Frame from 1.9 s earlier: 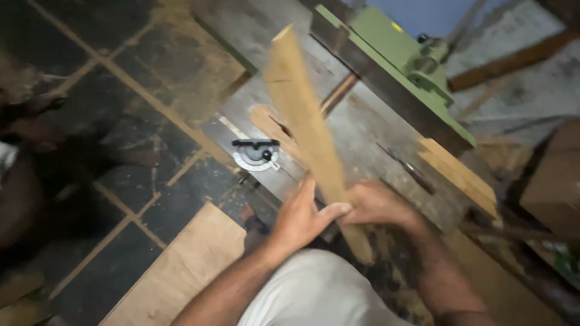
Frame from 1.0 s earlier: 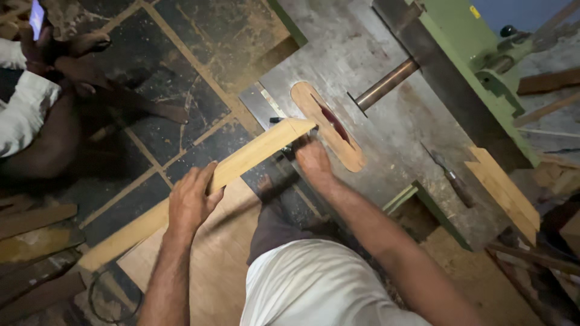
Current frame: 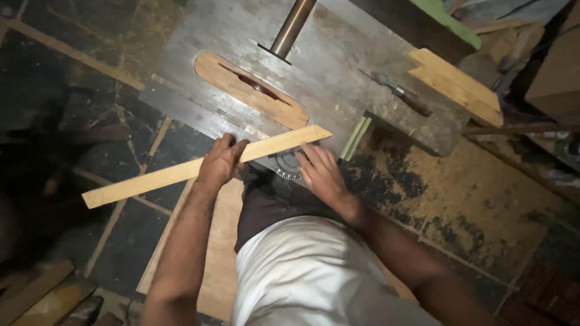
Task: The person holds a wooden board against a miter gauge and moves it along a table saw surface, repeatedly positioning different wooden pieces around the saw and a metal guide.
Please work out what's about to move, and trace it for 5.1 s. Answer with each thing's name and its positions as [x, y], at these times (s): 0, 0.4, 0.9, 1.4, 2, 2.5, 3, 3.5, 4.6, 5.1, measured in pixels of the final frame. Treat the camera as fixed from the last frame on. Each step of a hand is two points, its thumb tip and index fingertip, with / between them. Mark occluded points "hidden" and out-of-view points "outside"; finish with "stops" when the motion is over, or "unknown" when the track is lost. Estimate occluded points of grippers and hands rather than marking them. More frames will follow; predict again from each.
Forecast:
long pale wooden board: [208, 165] [210, 166] [204, 165] [184, 144] [187, 140] [186, 133] [184, 132] [179, 128] [172, 126] [170, 125]
miter gauge: [290, 163] [291, 166] [285, 161] [262, 140] [256, 118] [243, 89] [242, 87] [237, 88] [234, 117] [233, 115]
left hand: [242, 165]/[247, 141] [261, 165]/[251, 139] [264, 162]/[252, 135] [238, 143]/[232, 118] [232, 144]/[225, 118] [225, 138]/[226, 113] [226, 141]/[221, 117] [222, 136]/[218, 111] [221, 128]/[217, 103] [221, 127]/[216, 103]
right hand: [300, 172]/[298, 154] [286, 160]/[289, 140] [282, 159]/[284, 140] [256, 145]/[259, 124] [257, 142]/[258, 122] [255, 137]/[256, 116] [251, 135]/[252, 113] [245, 134]/[247, 113] [239, 127]/[241, 108] [238, 127]/[240, 109]

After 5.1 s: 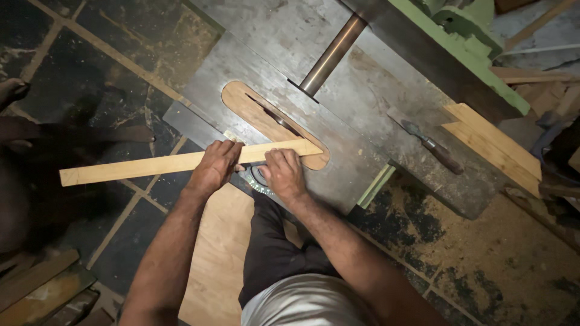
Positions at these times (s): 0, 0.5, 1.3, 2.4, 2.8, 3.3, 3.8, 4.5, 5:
long pale wooden board: [190, 162] [188, 160] [198, 171] [196, 168] [193, 168] [190, 165] [185, 162] [181, 158] [179, 155]
miter gauge: [258, 177] [254, 176] [265, 186] [263, 184] [261, 185] [260, 182] [255, 179] [249, 175] [247, 173]
left hand: [243, 168]/[242, 143] [240, 166]/[239, 140] [249, 176]/[248, 150] [255, 176]/[249, 151] [253, 175]/[247, 149] [255, 173]/[248, 146] [250, 171]/[244, 145] [244, 167]/[238, 138] [240, 165]/[235, 135]
right hand: [261, 170]/[266, 153] [257, 168]/[262, 152] [268, 179]/[273, 162] [266, 175]/[272, 159] [265, 175]/[270, 159] [262, 172]/[266, 157] [258, 170]/[263, 154] [252, 166]/[258, 150] [250, 164]/[256, 147]

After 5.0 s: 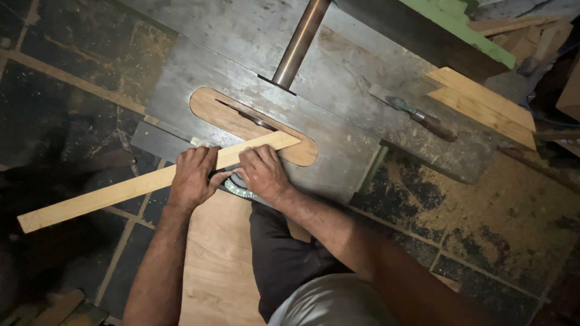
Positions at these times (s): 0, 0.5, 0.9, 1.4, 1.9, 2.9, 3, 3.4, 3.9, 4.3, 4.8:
long pale wooden board: [160, 179] [152, 175] [148, 171] [156, 176] [188, 192] [192, 196] [193, 196] [192, 195] [180, 196] [176, 192] [172, 190]
miter gauge: [237, 183] [230, 177] [226, 174] [235, 177] [266, 192] [268, 197] [268, 198] [270, 196] [258, 199] [253, 195] [250, 192]
left hand: [228, 176]/[217, 145] [222, 171]/[210, 140] [217, 168]/[205, 138] [225, 171]/[213, 141] [255, 186]/[244, 157] [240, 186]/[244, 162] [239, 186]/[245, 162] [260, 192]/[248, 161] [250, 188]/[237, 160] [246, 188]/[234, 160] [243, 185]/[230, 156]
right hand: [238, 173]/[240, 154] [232, 167]/[233, 150] [226, 164]/[227, 147] [235, 168]/[236, 151] [265, 184]/[268, 167] [269, 188]/[271, 170] [269, 188]/[272, 170] [270, 186]/[272, 170] [260, 186]/[261, 169] [256, 184]/[259, 167] [254, 181]/[255, 164]

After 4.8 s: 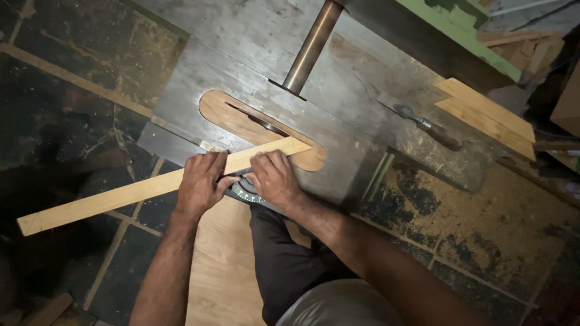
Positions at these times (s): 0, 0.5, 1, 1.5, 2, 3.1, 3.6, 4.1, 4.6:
long pale wooden board: [165, 183] [160, 180] [149, 176] [149, 176] [161, 251] [202, 194] [200, 180] [201, 240] [234, 224]
miter gauge: [245, 187] [240, 184] [231, 179] [227, 178] [250, 197] [329, 201] stops
left hand: [238, 181]/[226, 151] [235, 178]/[223, 148] [224, 173]/[211, 143] [209, 171]/[204, 142] [180, 239]/[174, 219] [184, 234]/[197, 195] [166, 228]/[186, 181] [272, 254]/[255, 221] [256, 227]/[245, 204]
right hand: [249, 177]/[251, 159] [246, 175]/[248, 157] [234, 170]/[235, 151] [228, 167]/[230, 150] [265, 202]/[259, 188] [317, 251]/[301, 215] [314, 244]/[303, 204] [338, 231]/[326, 202] [343, 216]/[340, 201]

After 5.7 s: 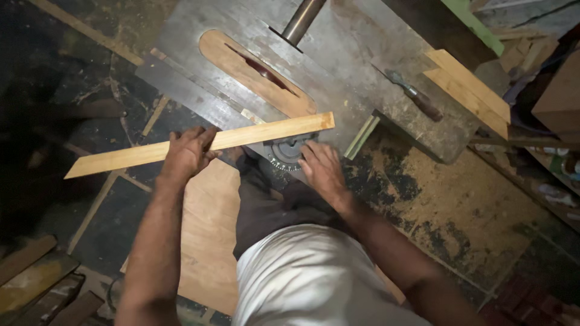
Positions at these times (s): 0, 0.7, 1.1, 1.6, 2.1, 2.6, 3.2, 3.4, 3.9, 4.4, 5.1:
long pale wooden board: [201, 144] [202, 144] [193, 136] [182, 122] [184, 121] [187, 119] [185, 118] [183, 117] [182, 116] [174, 114] [169, 112]
miter gauge: [291, 153] [279, 155] [267, 148] [253, 135] [252, 136] [252, 135] [250, 133] [249, 133] [246, 132] [242, 131] [237, 129]
left hand: [219, 155]/[216, 130] [268, 150]/[254, 120] [258, 144]/[248, 112] [237, 127]/[231, 100] [232, 124]/[232, 98] [234, 128]/[231, 100] [237, 128]/[231, 99] [235, 128]/[229, 100] [235, 127]/[227, 98] [232, 124]/[224, 97] [228, 122]/[221, 94]
right hand: [300, 163]/[302, 146] [279, 147]/[282, 126] [270, 140]/[273, 120] [254, 129]/[260, 108] [253, 129]/[259, 108] [254, 126]/[260, 106] [251, 125]/[258, 105] [250, 125]/[257, 106] [249, 123]/[255, 104] [245, 122]/[251, 102] [242, 120]/[248, 101]

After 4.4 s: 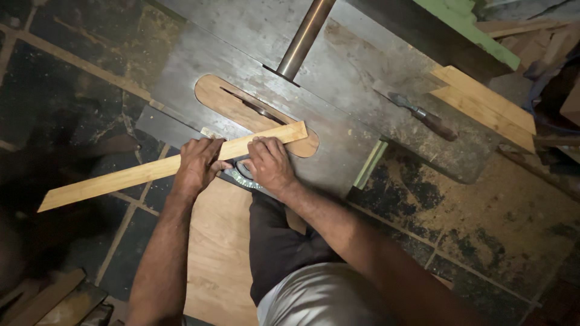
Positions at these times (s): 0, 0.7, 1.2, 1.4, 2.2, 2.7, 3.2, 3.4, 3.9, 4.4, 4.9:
long pale wooden board: [174, 166] [169, 164] [165, 163] [162, 162] [139, 153] [117, 175] [151, 202] [191, 197] [229, 199] [230, 199] [193, 78]
miter gauge: [243, 173] [237, 172] [234, 170] [232, 170] [208, 159] [209, 160] [275, 185] [306, 199] [316, 208] [321, 210] [353, 248]
left hand: [233, 167]/[223, 140] [229, 165]/[220, 137] [225, 163]/[215, 135] [224, 162]/[214, 135] [197, 152]/[189, 124] [160, 162]/[159, 137] [196, 187]/[198, 165] [228, 188]/[236, 164] [280, 198]/[275, 167] [279, 191]/[280, 168] [305, 196]/[306, 187]
right hand: [246, 163]/[249, 144] [243, 162]/[246, 143] [239, 160]/[242, 142] [237, 159]/[241, 140] [210, 150]/[214, 130] [227, 163]/[219, 148] [292, 190]/[286, 177] [314, 199]/[314, 189] [306, 192]/[308, 175] [308, 191]/[310, 175] [330, 148]/[334, 123]

